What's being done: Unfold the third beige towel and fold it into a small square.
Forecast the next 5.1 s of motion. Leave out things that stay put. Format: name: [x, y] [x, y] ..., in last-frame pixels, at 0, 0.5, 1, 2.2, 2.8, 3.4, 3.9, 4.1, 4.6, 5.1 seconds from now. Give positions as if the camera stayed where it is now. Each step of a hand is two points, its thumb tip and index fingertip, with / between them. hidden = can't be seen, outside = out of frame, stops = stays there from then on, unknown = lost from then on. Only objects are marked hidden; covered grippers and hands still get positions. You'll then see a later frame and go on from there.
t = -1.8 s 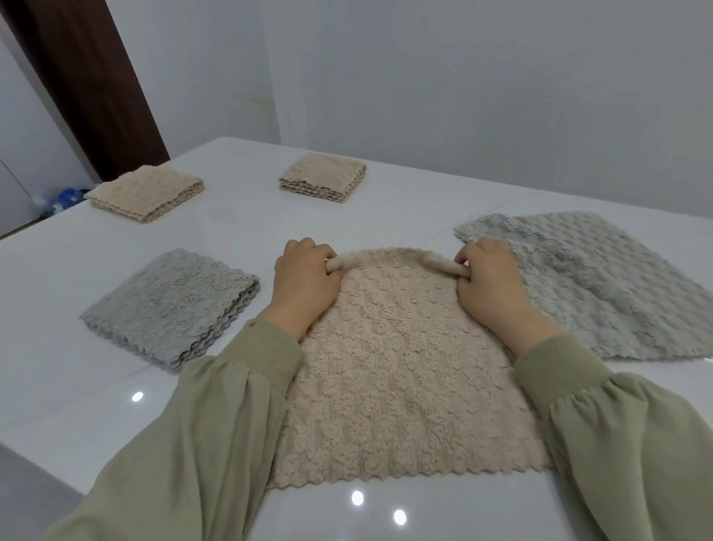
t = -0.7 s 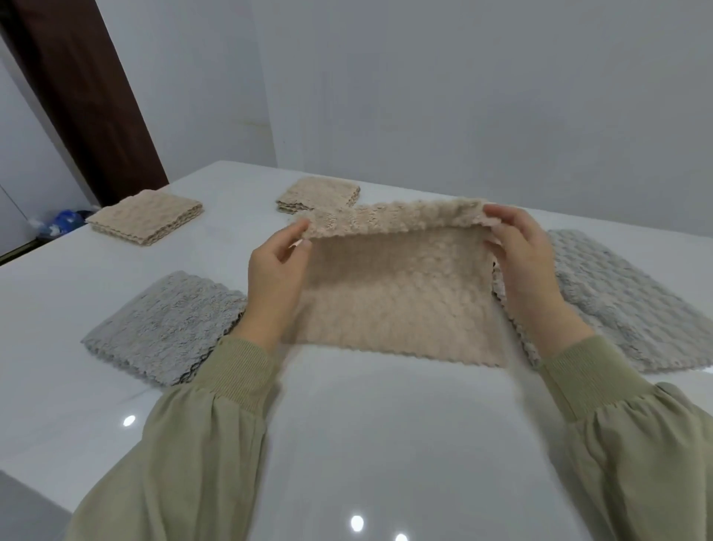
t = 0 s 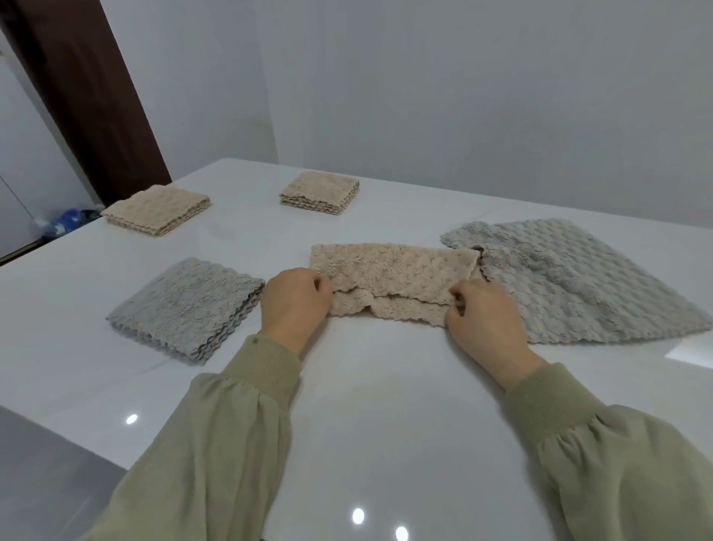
beige textured towel: [393, 281] [395, 290] [395, 291] [396, 294] [395, 295] [396, 296] [396, 294] [398, 295] stops
left hand: [318, 277]/[315, 304] [351, 297]/[342, 290] [341, 303]/[348, 304] [398, 277]/[396, 269] [413, 308]/[392, 268] [416, 310]/[394, 271] [422, 328]/[412, 284] [391, 332]/[397, 297] [340, 319]/[342, 319] [350, 294]/[357, 302]
right hand: [456, 303]/[454, 294] [464, 293]/[463, 289] [454, 296]/[450, 301] [445, 304]/[437, 306] [485, 304]/[496, 306] [486, 299]/[496, 311] [459, 303]/[465, 301] [448, 309]/[456, 310] [455, 307]/[461, 310] [471, 304]/[465, 304]

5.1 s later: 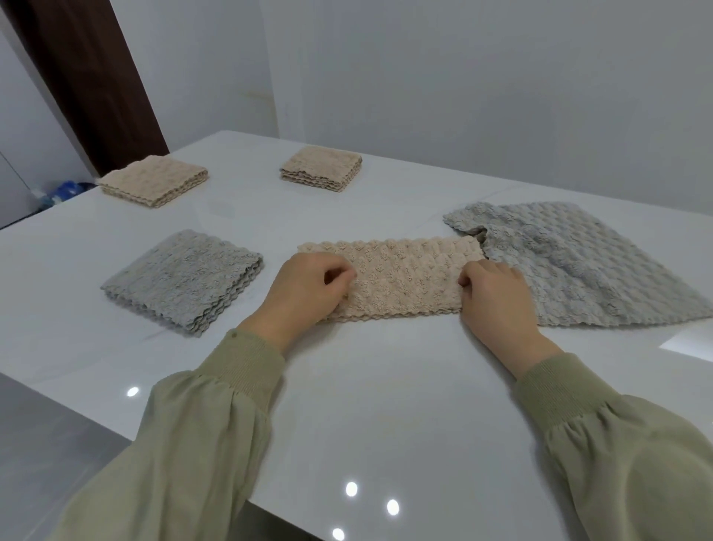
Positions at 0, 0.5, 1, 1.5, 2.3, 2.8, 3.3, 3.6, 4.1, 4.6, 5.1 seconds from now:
beige textured towel: [396, 278] [399, 277] [390, 277] [393, 277] [393, 294] [391, 295] [398, 283] [403, 280] [395, 267] [427, 265] [400, 343]
left hand: [349, 269]/[356, 278] [372, 270]/[365, 243] [372, 281]/[362, 246] [362, 301]/[368, 301] [397, 289]/[377, 252] [415, 300]/[396, 257] [411, 284]/[382, 231] [412, 236]/[411, 232] [385, 205]/[380, 215] [416, 186]/[429, 192] [347, 256]/[341, 236]
right hand: [471, 284]/[466, 284] [461, 259]/[457, 251] [410, 256]/[415, 235] [418, 259]/[418, 246] [424, 254]/[426, 242] [441, 260]/[437, 234] [446, 227]/[432, 215] [440, 218]/[432, 195] [433, 252]/[429, 248] [469, 171]/[460, 169] [436, 250]/[448, 231]

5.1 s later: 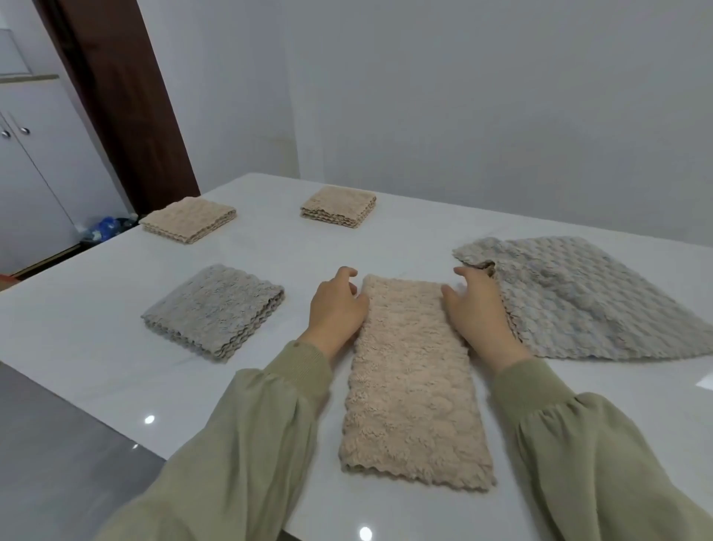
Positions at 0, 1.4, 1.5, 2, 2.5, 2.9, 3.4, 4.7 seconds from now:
beige textured towel: [412, 374] [410, 374] [410, 373] [400, 290] [399, 301] stops
left hand: [362, 290]/[356, 271] [368, 279]/[363, 255] [368, 279]/[365, 271] [354, 255]/[373, 242] [360, 289]/[368, 286] [357, 312]/[364, 306] [367, 326]/[371, 324] [356, 323]/[369, 320]
right hand: [445, 284]/[456, 266] [423, 287]/[432, 284] [424, 287]/[433, 279] [445, 247]/[436, 236] [443, 286]/[432, 294] [442, 315]/[433, 312] [420, 335]/[422, 334] [446, 314]/[440, 311]

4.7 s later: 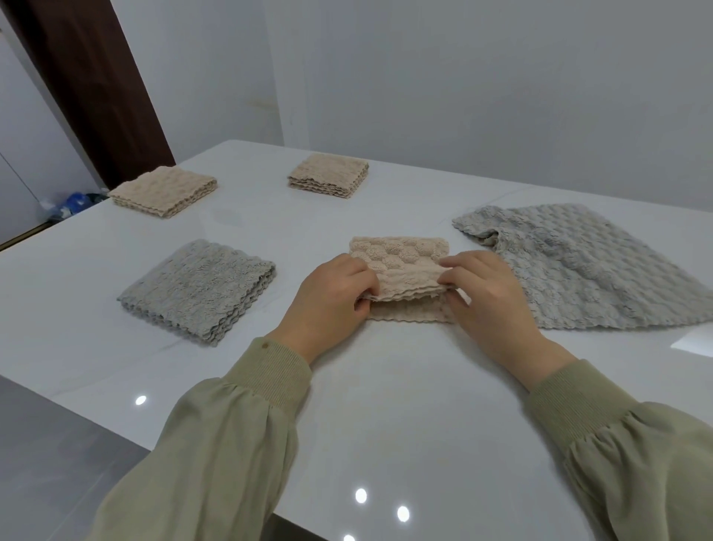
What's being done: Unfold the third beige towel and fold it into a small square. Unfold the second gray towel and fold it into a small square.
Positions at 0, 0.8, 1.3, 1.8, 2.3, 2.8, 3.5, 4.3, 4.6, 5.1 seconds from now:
beige textured towel: [401, 276] [390, 279] [389, 281] [395, 282] [397, 279] [398, 276] [441, 231] [645, 203] [626, 201] [606, 209]
gray textured towel: [579, 265] [579, 265] [579, 265] [579, 265] [579, 265] [579, 265] [579, 265] [572, 274] [544, 298] [572, 305]
left hand: [355, 299]/[369, 296] [364, 270]/[369, 285] [355, 244]/[358, 236] [380, 275]/[376, 246] [363, 250]/[343, 252] [381, 253]/[366, 240] [416, 196]/[395, 184] [572, 238]/[565, 228] [554, 261]/[534, 269] [582, 194]/[550, 194]
right hand: [451, 288]/[445, 284] [399, 272]/[404, 244] [397, 273]/[410, 243] [411, 271]/[416, 244] [426, 262]/[442, 241] [412, 272]/[443, 233] [466, 204]/[455, 232] [669, 192]/[664, 198] [647, 193]/[637, 192] [633, 191]/[637, 196]

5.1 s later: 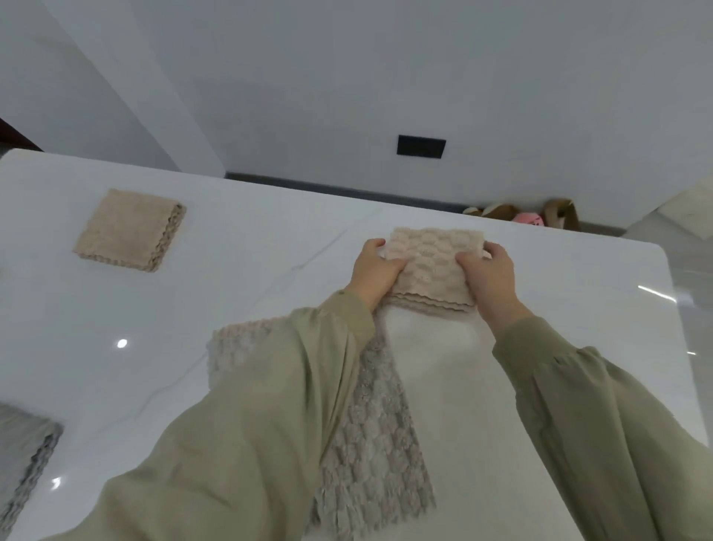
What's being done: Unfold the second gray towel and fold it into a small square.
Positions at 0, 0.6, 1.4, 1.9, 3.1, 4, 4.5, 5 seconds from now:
gray textured towel: [356, 418] [356, 418] [316, 410] [304, 408] [296, 430] [257, 420] [259, 426] [254, 443]
left hand: [405, 258]/[385, 241] [400, 260]/[391, 234] [304, 400]/[294, 357] [277, 372]/[285, 350] [266, 451]/[283, 428] [261, 462]/[261, 441] [244, 450]/[250, 440] [215, 459]/[226, 463]
right hand: [460, 253]/[475, 242] [433, 267]/[451, 238] [339, 409]/[351, 359] [326, 390]/[342, 386] [334, 477]/[345, 441] [326, 459]/[327, 459] [320, 471]/[327, 472] [335, 464]/[329, 451]

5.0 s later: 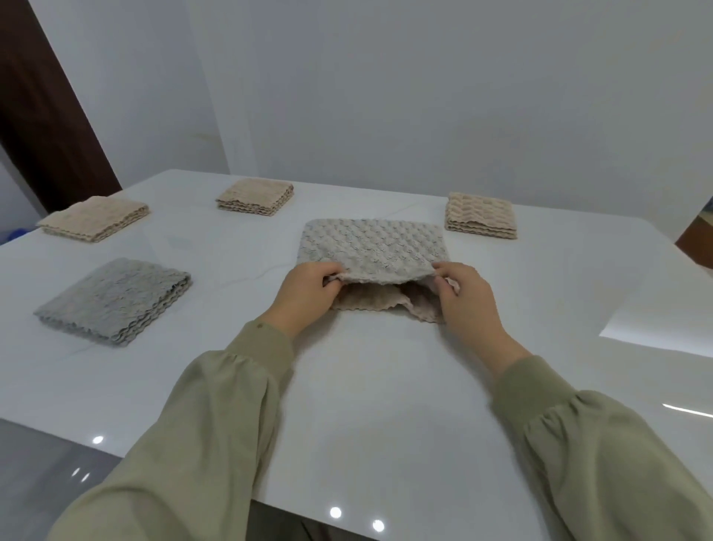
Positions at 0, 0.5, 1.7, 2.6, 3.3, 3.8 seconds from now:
gray textured towel: [375, 253] [381, 333] [376, 332] [365, 300] [370, 324] [362, 287]
left hand: [337, 278]/[343, 285] [343, 253]/[351, 267] [301, 264]/[281, 237] [285, 245]/[277, 213] [282, 282]/[281, 273] [275, 252]/[267, 236]
right hand: [439, 278]/[431, 275] [435, 255]/[431, 285] [418, 256]/[434, 245] [434, 218]/[421, 215] [450, 274]/[455, 272] [447, 235]/[449, 229]

